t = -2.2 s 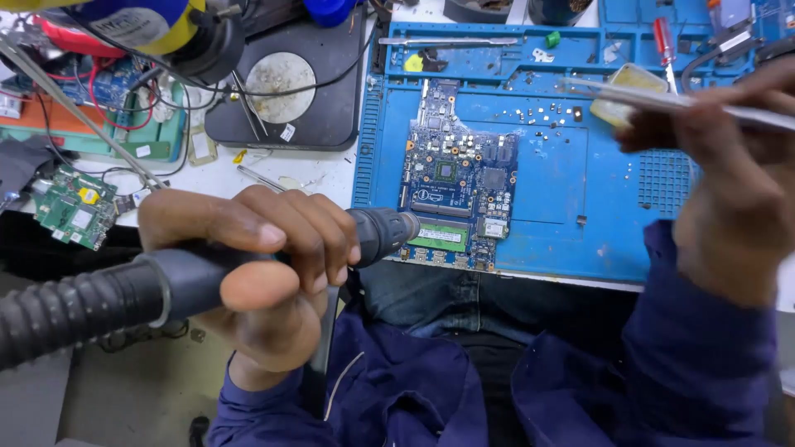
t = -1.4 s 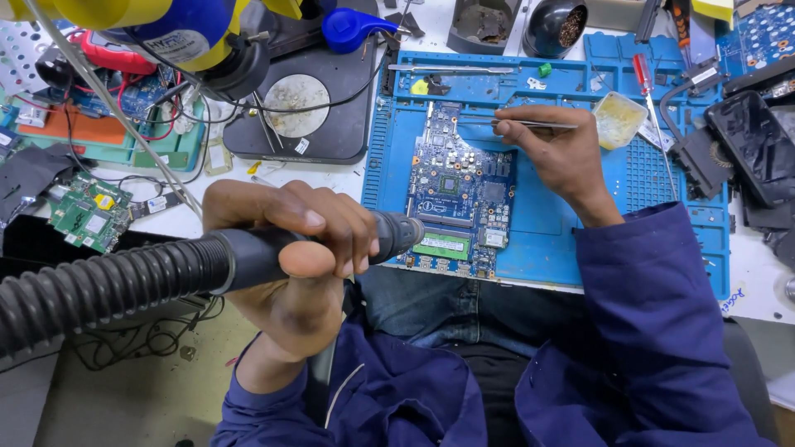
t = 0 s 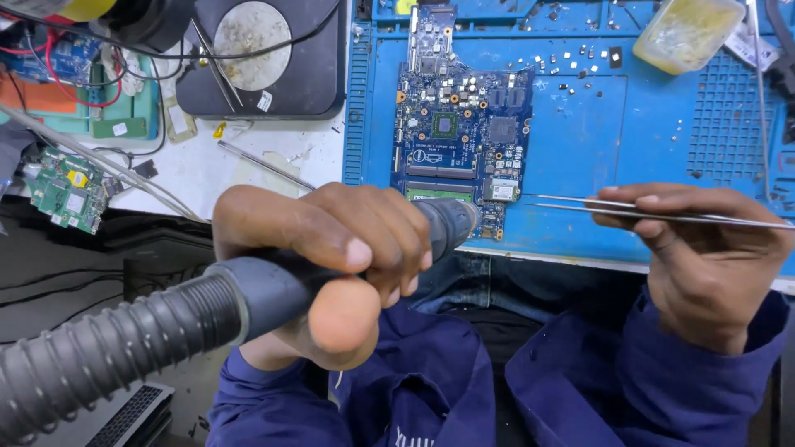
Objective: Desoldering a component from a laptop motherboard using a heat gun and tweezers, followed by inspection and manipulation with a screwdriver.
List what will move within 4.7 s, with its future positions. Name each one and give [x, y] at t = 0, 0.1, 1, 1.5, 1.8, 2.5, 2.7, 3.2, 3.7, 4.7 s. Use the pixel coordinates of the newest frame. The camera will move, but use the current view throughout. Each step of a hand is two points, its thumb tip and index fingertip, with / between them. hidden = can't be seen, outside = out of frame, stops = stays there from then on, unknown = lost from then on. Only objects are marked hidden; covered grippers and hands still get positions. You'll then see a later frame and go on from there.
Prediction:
grey hot air gun: [342, 263] [378, 250] [400, 201] [399, 207] [413, 186] [414, 182] [412, 183] [409, 182] [411, 185] [428, 183]
metal tweezers: [665, 214] [644, 222] [600, 248] [597, 252] [596, 253] [595, 255] stops
left hand: [364, 311]/[332, 255] [389, 309]/[375, 243] [421, 234]/[398, 213] [418, 220]/[388, 213] [416, 201]/[393, 202] [405, 197]/[397, 186] [411, 205]/[411, 190] [410, 200]/[398, 189] [392, 198]/[405, 189] [426, 200]/[397, 186]
right hand: [634, 217]/[644, 197] [611, 223]/[617, 211] [555, 250]/[557, 240] [551, 252]/[554, 242] [548, 250]/[551, 241] [546, 250]/[545, 238] [547, 255]/[541, 239] [549, 262]/[537, 241] [542, 254]/[540, 241] [545, 257]/[550, 240]

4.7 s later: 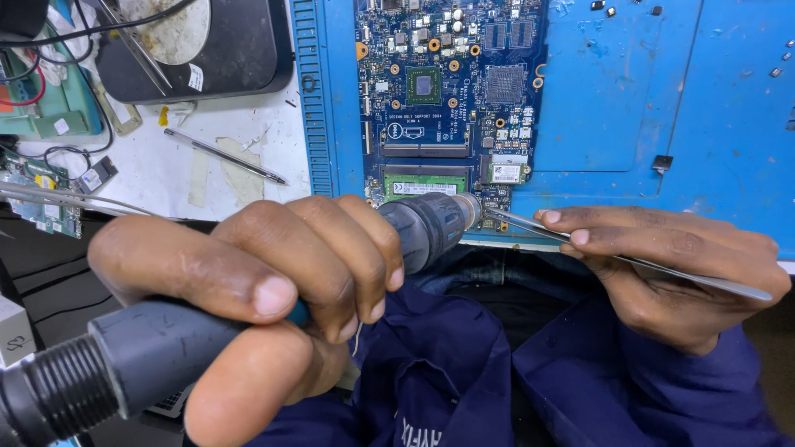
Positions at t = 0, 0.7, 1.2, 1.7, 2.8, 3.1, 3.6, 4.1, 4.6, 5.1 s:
grey hot air gun: [288, 296] [278, 291] [269, 292] hidden [276, 290] [279, 292] [278, 294] [281, 294] [280, 295] [299, 307]
left hand: [236, 389]/[245, 293] [239, 361]/[241, 283] [213, 346]/[254, 294] unknown
right hand: [567, 250]/[573, 232] [568, 248]/[563, 232] [571, 251]/[569, 234] [570, 250]/[561, 234] [585, 273]/[557, 238] [582, 268]/[561, 235] [583, 269]/[561, 236] [586, 273]/[561, 239] [585, 273]/[564, 238] [569, 243]/[580, 237]

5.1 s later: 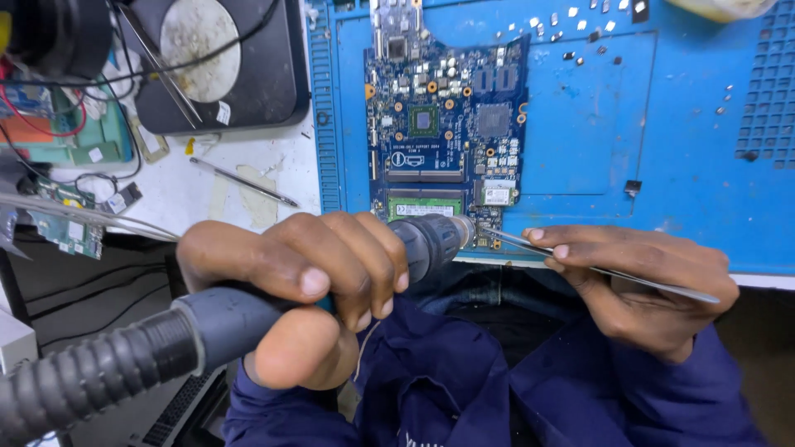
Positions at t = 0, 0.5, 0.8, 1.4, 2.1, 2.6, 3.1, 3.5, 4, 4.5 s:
grey hot air gun: [323, 283] [342, 291] [342, 293] [341, 280] [339, 280] [338, 281] [333, 281] [330, 281] [323, 287] [240, 312]
metal tweezers: [599, 268] [610, 258] [609, 260] [606, 255] [607, 256] [608, 257] [606, 255] [606, 256] [612, 257] [720, 228]
tiny black chip component: hidden hidden hidden hidden hidden hidden hidden hidden [482, 218] [627, 147]
left hand: [295, 337]/[306, 274] [300, 340]/[311, 279] [302, 337]/[311, 279] [310, 320]/[308, 268] [324, 331]/[307, 267] [321, 336]/[309, 268] [303, 344]/[303, 272] [305, 341]/[301, 268] [297, 343]/[295, 276] [202, 373]/[212, 303]
right hand: [548, 256]/[556, 250] [553, 249]/[563, 246] [551, 248]/[563, 246] [555, 247]/[567, 243] [555, 244]/[566, 245] [556, 245]/[567, 244] [555, 244]/[565, 241] [553, 246]/[564, 243] [561, 246]/[570, 242] [726, 220]/[753, 264]

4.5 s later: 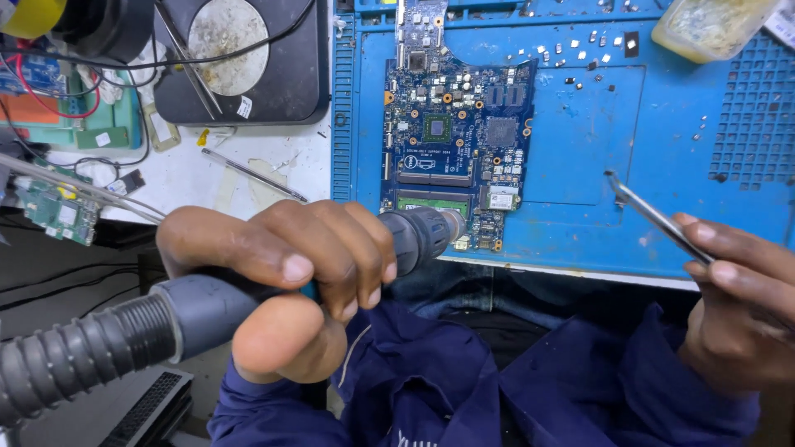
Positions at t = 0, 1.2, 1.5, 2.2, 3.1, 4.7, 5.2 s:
grey hot air gun: [311, 276] [257, 281] [297, 266] [301, 266] hidden hidden hidden
metal tweezers: [689, 245] [756, 311] [733, 291] [722, 269] [742, 275] [658, 278] [657, 298]
tiny black chip component: [609, 174] [682, 192] [682, 176] [678, 163] [654, 180] [654, 180] hidden
left hand: [272, 329]/[293, 264] [238, 308]/[238, 284] [266, 300]/[255, 278] [265, 309]/[257, 280] unknown
right hand: [695, 238]/[717, 277] [743, 339]/[708, 274] [748, 274]/[697, 264] [748, 248]/[687, 247] [767, 283]/[788, 308] [665, 264]/[651, 276] [657, 295]/[628, 284]

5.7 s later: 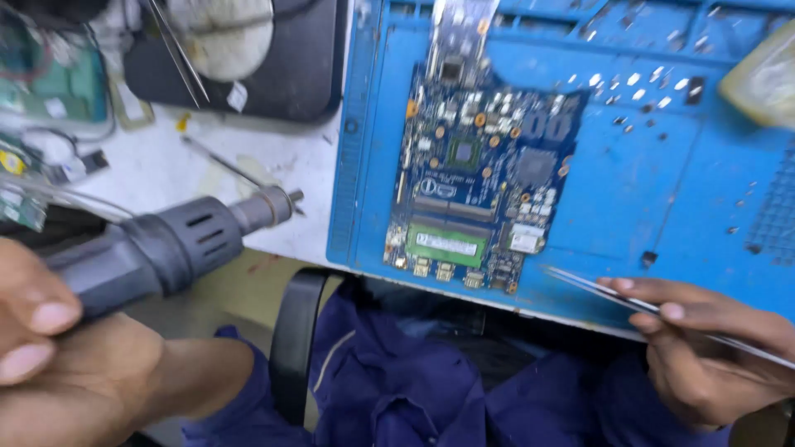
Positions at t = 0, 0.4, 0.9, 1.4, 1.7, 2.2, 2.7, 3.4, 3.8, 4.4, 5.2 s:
metal tweezers: [671, 318] [755, 336] [679, 302] [670, 307] [679, 311] outside outside outside stops
red-handled screwdriver: outside outside outside outside outside outside outside outside outside [341, 308] [573, 436]
right hand: [647, 314]/[657, 309] [668, 308]/[698, 303] [631, 293]/[645, 288] [617, 293]/[634, 286] [621, 295]/[639, 288] outside outside outside [776, 388]/[785, 388] [788, 218]/outside outside/[677, 389]

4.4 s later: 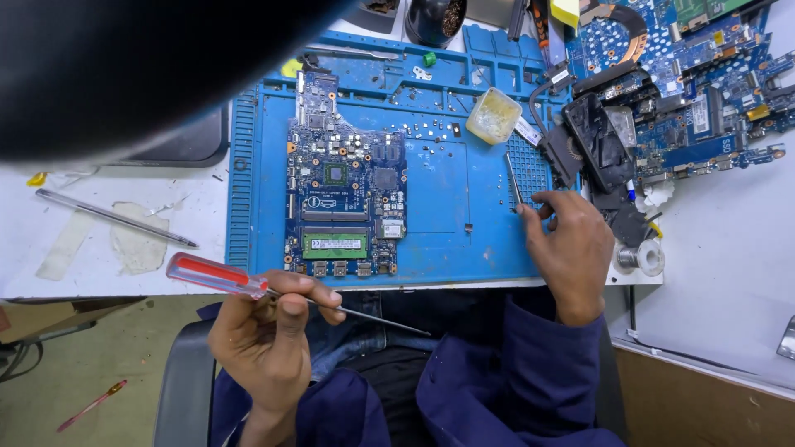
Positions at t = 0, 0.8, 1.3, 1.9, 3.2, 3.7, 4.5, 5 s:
red-handled screwdriver: [280, 294] [451, 310] [599, 344] [563, 288] [530, 283] [553, 308] [512, 321] [561, 325]
left hand: [296, 297]/[306, 282] [451, 344]/[451, 319] [398, 279]/[341, 209] [380, 285]/[321, 198] [435, 293]/[430, 278] [471, 331]/[461, 331] [322, 258]/[127, 294] outside
right hand: [521, 206]/[534, 201] [493, 340]/[494, 283] [660, 353]/[639, 329] [563, 358]/[563, 283] unknown

